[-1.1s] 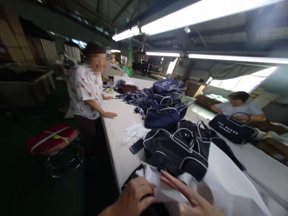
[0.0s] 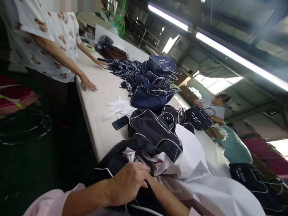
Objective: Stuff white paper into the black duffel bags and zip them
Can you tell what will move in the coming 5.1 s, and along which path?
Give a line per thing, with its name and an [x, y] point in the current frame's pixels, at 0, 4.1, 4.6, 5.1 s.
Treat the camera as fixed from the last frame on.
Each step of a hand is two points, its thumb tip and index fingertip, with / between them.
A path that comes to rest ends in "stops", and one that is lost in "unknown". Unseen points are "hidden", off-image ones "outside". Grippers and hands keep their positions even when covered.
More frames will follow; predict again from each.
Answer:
black duffel bag with white piping: [130, 186] outside outside outside
crumpled white paper sheet: [184, 177] hidden [180, 200] [196, 203]
right hand: [138, 169]/[138, 175] outside outside outside

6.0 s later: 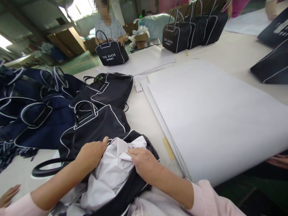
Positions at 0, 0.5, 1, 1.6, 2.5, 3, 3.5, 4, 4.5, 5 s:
black duffel bag with white piping: [119, 183] [114, 182] [114, 186] [113, 182] [113, 177] [113, 175] [110, 181] [114, 182] [110, 193] [95, 202]
crumpled white paper sheet: [110, 171] [109, 167] [110, 170] [111, 173] [108, 171] [111, 174] [111, 179] [111, 185] [113, 185] [78, 203]
left hand: [99, 144]/[105, 141] [111, 132]/[113, 134] [120, 139]/[117, 140] [115, 141]/[117, 138] [122, 130]/[125, 128] [120, 137]/[120, 139] [114, 152]/[118, 151] [115, 146]/[117, 144] [114, 155]/[117, 154] [106, 161]/[111, 161]
right hand: [131, 159]/[126, 156] [136, 154]/[131, 155] unknown

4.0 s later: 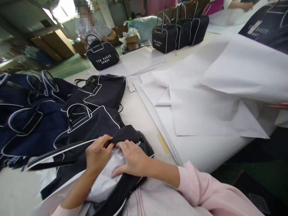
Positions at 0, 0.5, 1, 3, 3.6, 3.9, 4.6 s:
black duffel bag with white piping: [110, 174] [107, 184] [93, 193] outside outside outside [69, 210]
crumpled white paper sheet: [107, 177] [109, 177] [76, 196] [56, 213] [52, 212] [49, 215] outside
left hand: [110, 142]/[111, 140] [109, 150]/[112, 149] [102, 157]/[107, 156] outside outside outside outside
right hand: [109, 178]/[116, 151] [126, 155]/[133, 152] [97, 177]/[92, 181] [69, 213]/[67, 212] outside unknown

